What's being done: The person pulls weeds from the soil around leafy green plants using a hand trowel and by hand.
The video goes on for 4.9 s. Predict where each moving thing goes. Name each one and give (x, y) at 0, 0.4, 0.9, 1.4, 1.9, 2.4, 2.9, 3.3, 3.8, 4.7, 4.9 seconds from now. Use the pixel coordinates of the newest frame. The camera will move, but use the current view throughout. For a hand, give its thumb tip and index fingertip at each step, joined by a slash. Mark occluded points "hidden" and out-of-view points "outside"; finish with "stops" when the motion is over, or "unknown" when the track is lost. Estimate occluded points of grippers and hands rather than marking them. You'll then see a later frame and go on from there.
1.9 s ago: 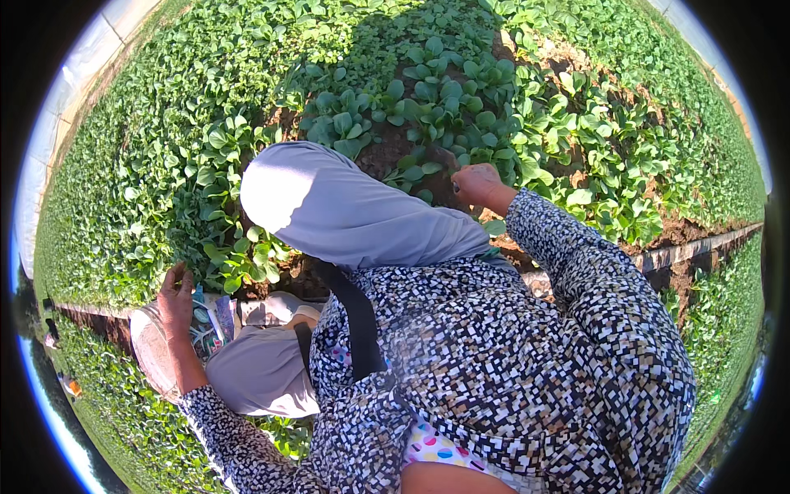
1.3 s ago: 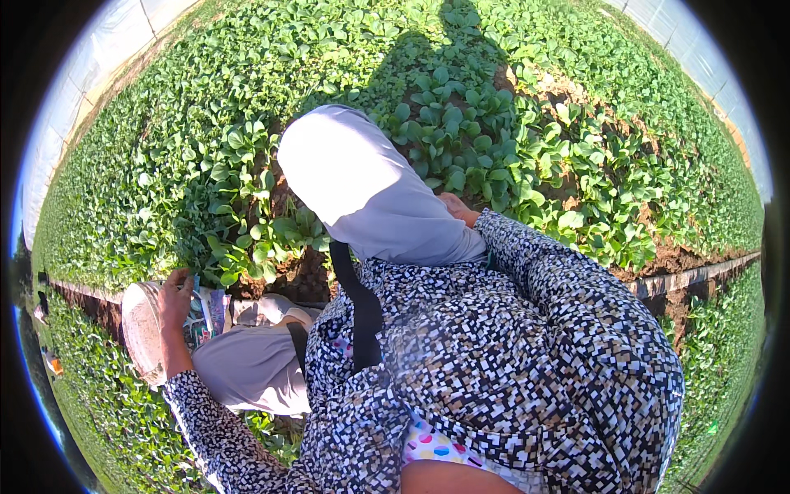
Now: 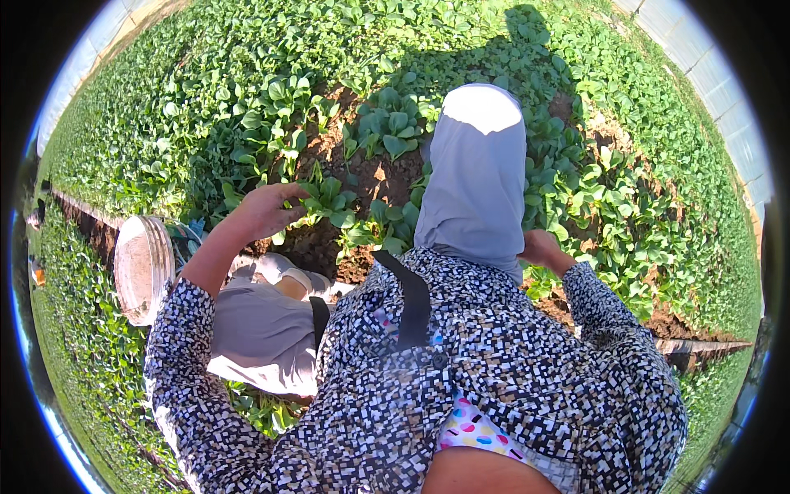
metal hand trowel: hidden (534, 207) (496, 126) (466, 143) (464, 155) (454, 145) (461, 147) (460, 145) (440, 134) (456, 136) (444, 132)
large bunch of small-leaved weeds: hidden hidden (425, 104) (423, 116) (436, 105) (421, 108) (424, 101) (411, 107) (428, 88) (422, 81) (404, 87)
left hand: (304, 212)/(305, 199) (410, 202)/(407, 185) (405, 227)/(415, 214) (412, 139)/(410, 135) (430, 138)/(420, 124) (408, 121)/(413, 121) (426, 125)/(417, 118) (415, 130)/(407, 128) (422, 110)/(414, 107) (410, 98)/(408, 99) (399, 107)/(390, 102)
right hand: (517, 250)/(521, 246) (542, 225)/(546, 235) (503, 147)/(513, 158) (474, 156)/(486, 165) (463, 162)/(471, 168) (454, 155)/(460, 163) (460, 159)/(466, 165) (462, 155)/(470, 161) (438, 135)/(445, 140) (457, 144)/(463, 153) (438, 131)/(443, 138)

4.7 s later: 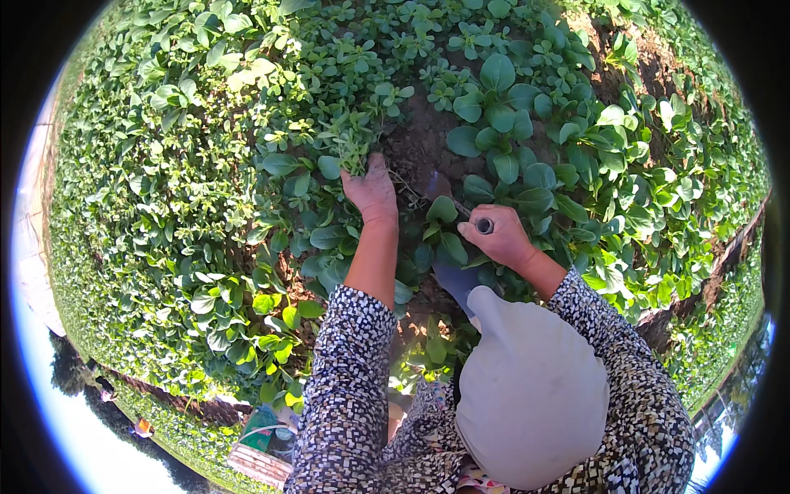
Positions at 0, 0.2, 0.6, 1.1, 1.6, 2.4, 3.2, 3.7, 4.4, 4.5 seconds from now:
metal hand trowel: (456, 204) (434, 200) (411, 188) (399, 179) (417, 190) (430, 169) (383, 134) (378, 135) (385, 138) (403, 140)
large bunch of small-leaved weeds: (352, 144) (331, 166) (350, 122) (320, 126) (316, 126) (355, 87) (348, 88) (317, 90) (331, 84) (316, 89)
left hand: (350, 156)/(348, 144) (345, 171)/(327, 163) (372, 138)/(331, 125) (314, 136)/(308, 122) (319, 134)/(309, 127) (369, 104)/(347, 96) (354, 107)/(331, 86) (325, 106)/(299, 94) (333, 105)/(305, 86) (317, 105)/(294, 94)
right hand: (463, 228)/(476, 231) (425, 209)/(436, 210) (416, 199)/(429, 200) (395, 183)/(410, 184) (422, 208)/(437, 210) (431, 191)/(445, 195) (383, 147)/(398, 148) (373, 143)/(386, 146) (383, 139)/(392, 139) (411, 160)/(422, 161)

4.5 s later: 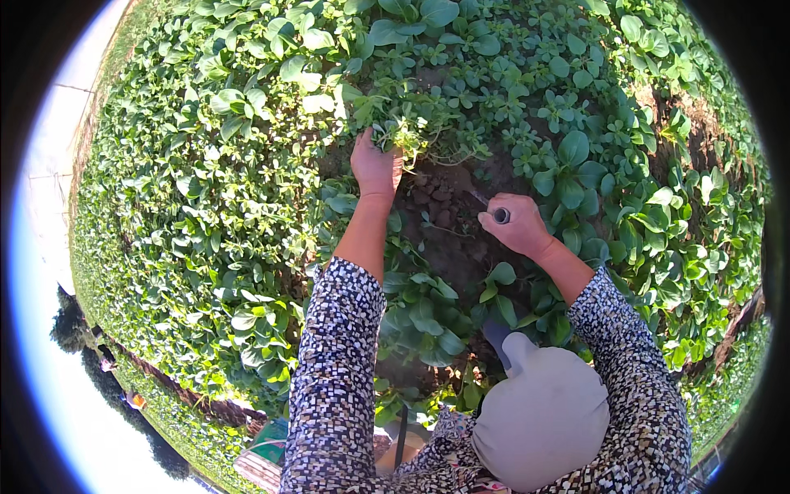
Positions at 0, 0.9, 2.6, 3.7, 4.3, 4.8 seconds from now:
metal hand trowel: (479, 198) (426, 194) (508, 186) (505, 235) (532, 246) (526, 236)
large bunch of small-leaved weeds: (402, 128) (394, 160) (234, 407) hidden hidden hidden
left hand: (396, 141)/(373, 125) (385, 185)/(354, 165) (234, 418)/(228, 410) (441, 238)/(426, 206) (433, 248)/(459, 227) (431, 223)/(436, 213)
right hand: (484, 219)/(493, 221) (426, 203)/(440, 204) (510, 207)/(525, 217) (522, 276)/(534, 280) (544, 286)/(553, 297) (539, 274)/(546, 288)

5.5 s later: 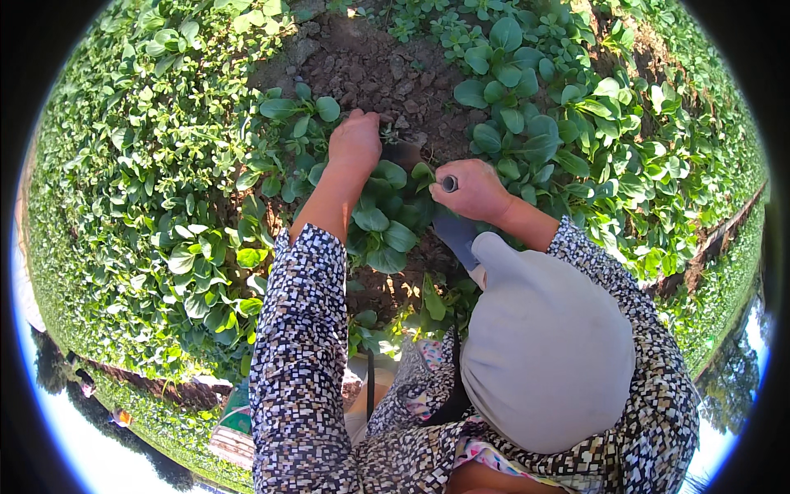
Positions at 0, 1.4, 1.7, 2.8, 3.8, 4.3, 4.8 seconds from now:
metal hand trowel: (420, 163) (426, 172) (408, 167) (441, 176) (503, 158) (501, 140) (387, 166)
small bunch of thin weed sprigs: (388, 132) (374, 183) (371, 161) (392, 129) (445, 141) (348, 118) (266, 210)
left hand: (368, 135)/(374, 125) (371, 202)/(364, 180) (363, 169)/(346, 160) (381, 151)/(373, 140) (423, 162)/(433, 142) (347, 106)/(359, 98) (271, 197)/(282, 203)
right hand: (439, 189)/(453, 190) (456, 206)/(468, 204) (431, 194)/(441, 193) (469, 212)/(483, 212) (525, 201)/(542, 201) (521, 183)/(534, 191) (426, 197)/(442, 191)

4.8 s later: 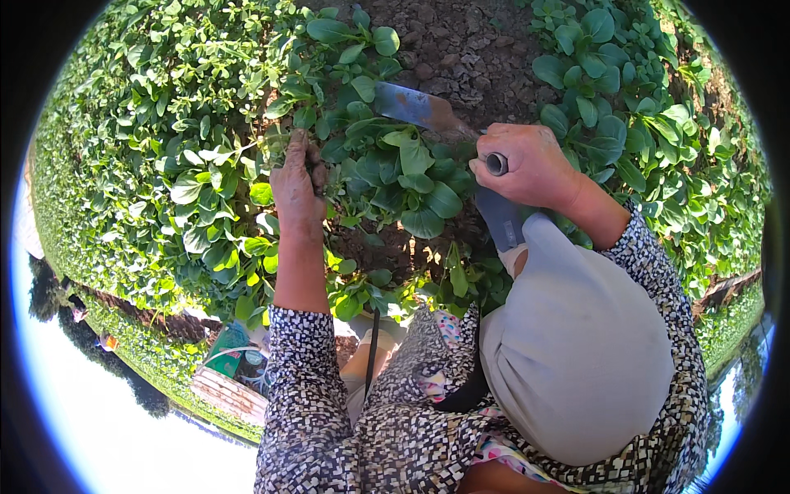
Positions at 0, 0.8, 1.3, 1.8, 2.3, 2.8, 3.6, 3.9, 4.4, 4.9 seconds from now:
metal hand trowel: (444, 120) (443, 116) (447, 134) (445, 139) (441, 136) (438, 144) (415, 166) (432, 159) (402, 174) (418, 148)
small bunch of thin weed sprigs: (291, 144) (334, 190) (422, 178) (436, 201) (407, 155) (337, 167) (385, 177) (380, 178) (381, 181) (301, 183)
left hand: (299, 131)/(310, 139) (357, 189)/(364, 195) (432, 216)/(429, 187) (438, 231)/(440, 200) (420, 172)/(391, 172) (353, 168)/(343, 169) (391, 201)/(374, 199) (388, 202)/(370, 200) (384, 198)/(366, 201) (307, 180)/(313, 179)
right hand: (481, 164)/(500, 162) (494, 156)/(503, 152) (501, 170)/(508, 165) (504, 159)/(509, 154) (496, 141)/(500, 134) (488, 150)/(493, 144) (452, 180)/(458, 172) (478, 165)/(482, 157) (442, 173)/(440, 167) (468, 155)/(475, 147)

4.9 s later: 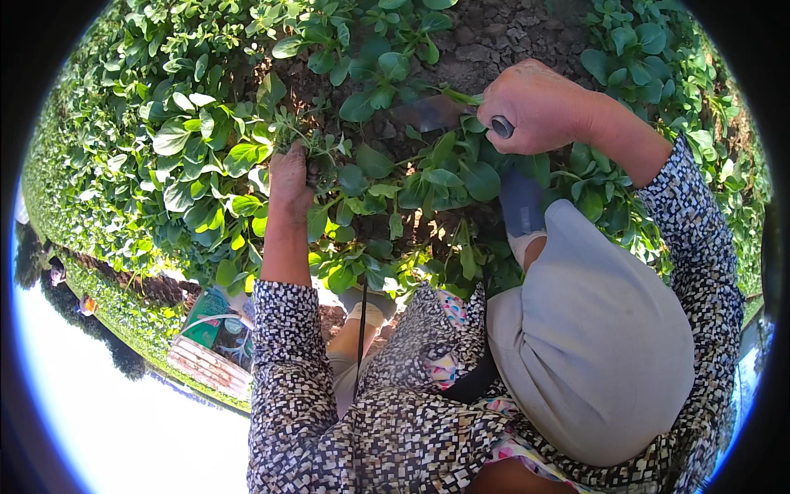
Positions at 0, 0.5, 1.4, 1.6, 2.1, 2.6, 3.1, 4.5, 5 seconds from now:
metal hand trowel: (451, 112) (423, 139) (428, 136) (431, 136) (428, 134) (442, 126) (505, 86) (474, 30) (471, 18)
small bunch of thin weed sprigs: (304, 136) (345, 131) (347, 137) (236, 167) (157, 370) hidden hidden hidden hidden
left hand: (311, 133)/(317, 133) (357, 147)/(342, 142) (348, 117)/(344, 114) (232, 167)/(243, 158) (165, 362)/(171, 369) (185, 233)/(178, 219) (313, 103)/(314, 90) (397, 29)/(385, 25) (379, 35)/(358, 29)
right hand: (505, 130)/(513, 123) (445, 157)/(454, 154) (474, 162)/(486, 156) (472, 165)/(484, 158) (476, 163)/(487, 156) (491, 166)/(503, 160) (554, 148)/(574, 151) (516, 68)/(534, 67) (507, 64)/(533, 69)

